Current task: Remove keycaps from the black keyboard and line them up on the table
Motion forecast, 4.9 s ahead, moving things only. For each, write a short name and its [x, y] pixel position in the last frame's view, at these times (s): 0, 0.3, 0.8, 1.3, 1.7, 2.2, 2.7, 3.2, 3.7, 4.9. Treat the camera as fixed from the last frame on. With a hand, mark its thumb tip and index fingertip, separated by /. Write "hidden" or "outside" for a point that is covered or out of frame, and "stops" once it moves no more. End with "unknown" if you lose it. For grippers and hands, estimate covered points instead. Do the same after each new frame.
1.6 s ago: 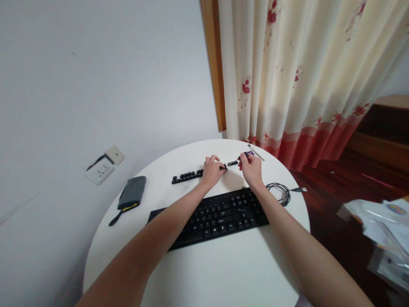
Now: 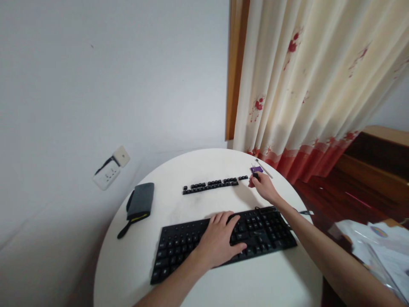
wire keycap puller with black handle: [256, 176] [246, 181] [242, 180] [241, 181] [253, 176] [295, 190] [274, 188] [238, 202] [232, 212] [236, 201]
left hand: [244, 247]/[241, 218] [244, 254]/[242, 223] [244, 254]/[242, 222] [244, 254]/[243, 222] [244, 253]/[243, 222] [244, 267]/[242, 219] [230, 231]/[230, 222] [230, 229]/[228, 225] [230, 229]/[228, 226] [230, 220]/[233, 214]
right hand: [252, 178]/[249, 180] [240, 185]/[243, 187] [236, 186]/[240, 187] [237, 186]/[240, 187] [246, 179]/[248, 181] [289, 187]/[280, 190] [268, 187]/[260, 189] [232, 205]/[234, 212] [228, 213]/[233, 222] [233, 204]/[234, 210]

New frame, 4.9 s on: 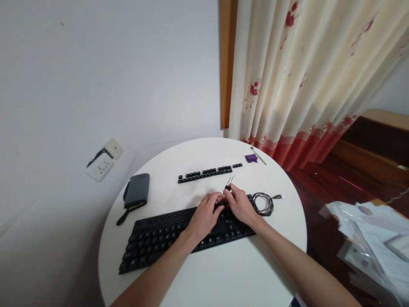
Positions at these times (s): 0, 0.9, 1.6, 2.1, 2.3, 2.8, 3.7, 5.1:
wire keycap puller with black handle: [228, 188] [237, 182] [268, 169] [266, 169] [265, 168] [265, 167] [267, 168] [232, 202]
small black keycap: hidden [229, 201] [237, 172] stops
left hand: [222, 206]/[225, 200] [225, 203]/[229, 200] [238, 174]/[238, 173] [237, 169]/[237, 169] [237, 169]/[237, 169] [237, 170]/[236, 167] [236, 170]/[234, 164] [229, 212]/[227, 210]
right hand: [225, 191]/[226, 196] [234, 182]/[233, 191] [266, 167]/[260, 175] [264, 167]/[258, 175] [263, 167]/[257, 175] [263, 167]/[257, 175] [265, 166]/[259, 174] [226, 205]/[232, 211]

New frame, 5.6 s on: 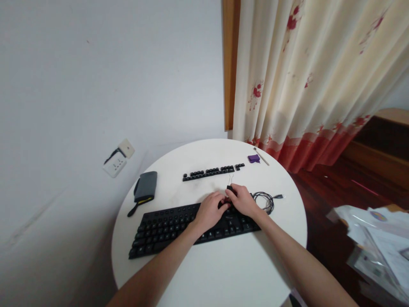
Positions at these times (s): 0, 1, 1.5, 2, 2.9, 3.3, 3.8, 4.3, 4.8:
wire keycap puller with black handle: [229, 188] [234, 181] [269, 166] [268, 165] [266, 165] [266, 165] [266, 165] [257, 168] [233, 188]
small black keycap: hidden [231, 199] [243, 175] [244, 167] stops
left hand: [228, 205]/[226, 206] [230, 201]/[233, 196] [244, 178]/[244, 177] [246, 170]/[244, 168] [242, 169]/[239, 160] [242, 169]/[239, 160] [242, 169]/[239, 160] [238, 165]/[237, 160] [229, 206]/[230, 203]
right hand: [227, 191]/[231, 197] [231, 183]/[233, 190] [267, 164]/[261, 171] [265, 165]/[259, 172] [264, 166]/[258, 173] [264, 165]/[258, 173] [263, 165]/[258, 173] [254, 169]/[252, 176] [232, 191]/[236, 197]

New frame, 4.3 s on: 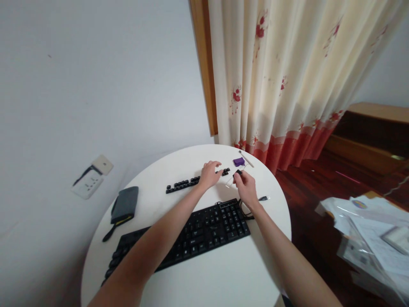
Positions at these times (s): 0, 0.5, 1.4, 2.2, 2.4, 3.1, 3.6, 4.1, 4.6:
wire keycap puller with black handle: [238, 173] [216, 197] [215, 196] [214, 192] [216, 190] [253, 168] stops
small black keycap: hidden hidden hidden [213, 206] [215, 207] [231, 178] [231, 173] stops
left hand: [222, 172]/[222, 167] [213, 216]/[215, 213] [217, 214]/[216, 215] [213, 208]/[218, 206] [215, 209]/[219, 205] [233, 180]/[234, 179] [234, 174]/[232, 167] [231, 171]/[231, 173] [234, 175]/[233, 172]
right hand: [235, 175]/[235, 182] [215, 200]/[220, 206] [214, 201]/[218, 205] [213, 196]/[217, 200] [214, 194]/[218, 200] [251, 170]/[247, 174] stops

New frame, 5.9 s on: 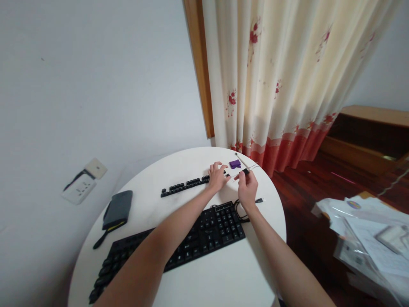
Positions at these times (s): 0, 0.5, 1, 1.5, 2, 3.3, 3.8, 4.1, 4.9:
wire keycap puller with black handle: [245, 171] [245, 172] [246, 172] [245, 172] [247, 171] [244, 173] [243, 173] [244, 172] [222, 186]
left hand: [229, 177]/[228, 168] [229, 176]/[230, 175] [228, 176]/[229, 175] [227, 176]/[228, 175] [214, 172]/[215, 164] [224, 195]/[225, 184] [224, 196]/[223, 187] [221, 197]/[223, 190] [220, 257]/[215, 208]
right hand: [242, 172]/[239, 177] [242, 173]/[239, 177] [242, 173]/[239, 178] [242, 173]/[239, 178] [243, 172]/[240, 177] [240, 174]/[237, 179] [240, 174]/[237, 179] [240, 174]/[237, 179] [219, 189]/[221, 195]

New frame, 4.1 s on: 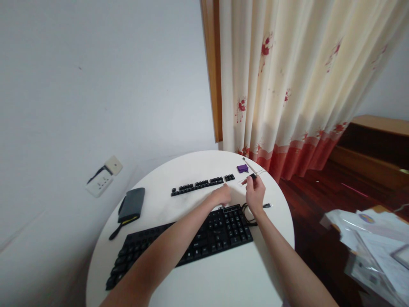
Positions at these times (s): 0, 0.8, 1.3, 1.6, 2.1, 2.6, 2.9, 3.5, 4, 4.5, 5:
wire keycap puller with black handle: [253, 176] [232, 188] [220, 211] [222, 204] [221, 199] [221, 195] [225, 191] [266, 176] [265, 175] [242, 181] [225, 201]
small black keycap: hidden hidden hidden hidden hidden [218, 210] [220, 210] [240, 177] stops
left hand: [229, 200]/[230, 193] [228, 257]/[224, 209] [221, 223]/[222, 220] [222, 220]/[221, 219] [221, 219]/[220, 217] [216, 214]/[220, 208] [219, 211]/[222, 206] [243, 181]/[243, 178] [241, 178]/[239, 175] [229, 174]/[229, 173] [221, 215]/[223, 209]
right hand: [250, 177]/[246, 182] [229, 191]/[230, 197] [219, 214]/[222, 219] [221, 209]/[224, 212] [220, 203]/[223, 207] [219, 199]/[221, 204] [221, 193]/[224, 198] [266, 175]/[261, 178] [264, 175]/[258, 178] [240, 183]/[240, 187] [224, 205]/[227, 209]

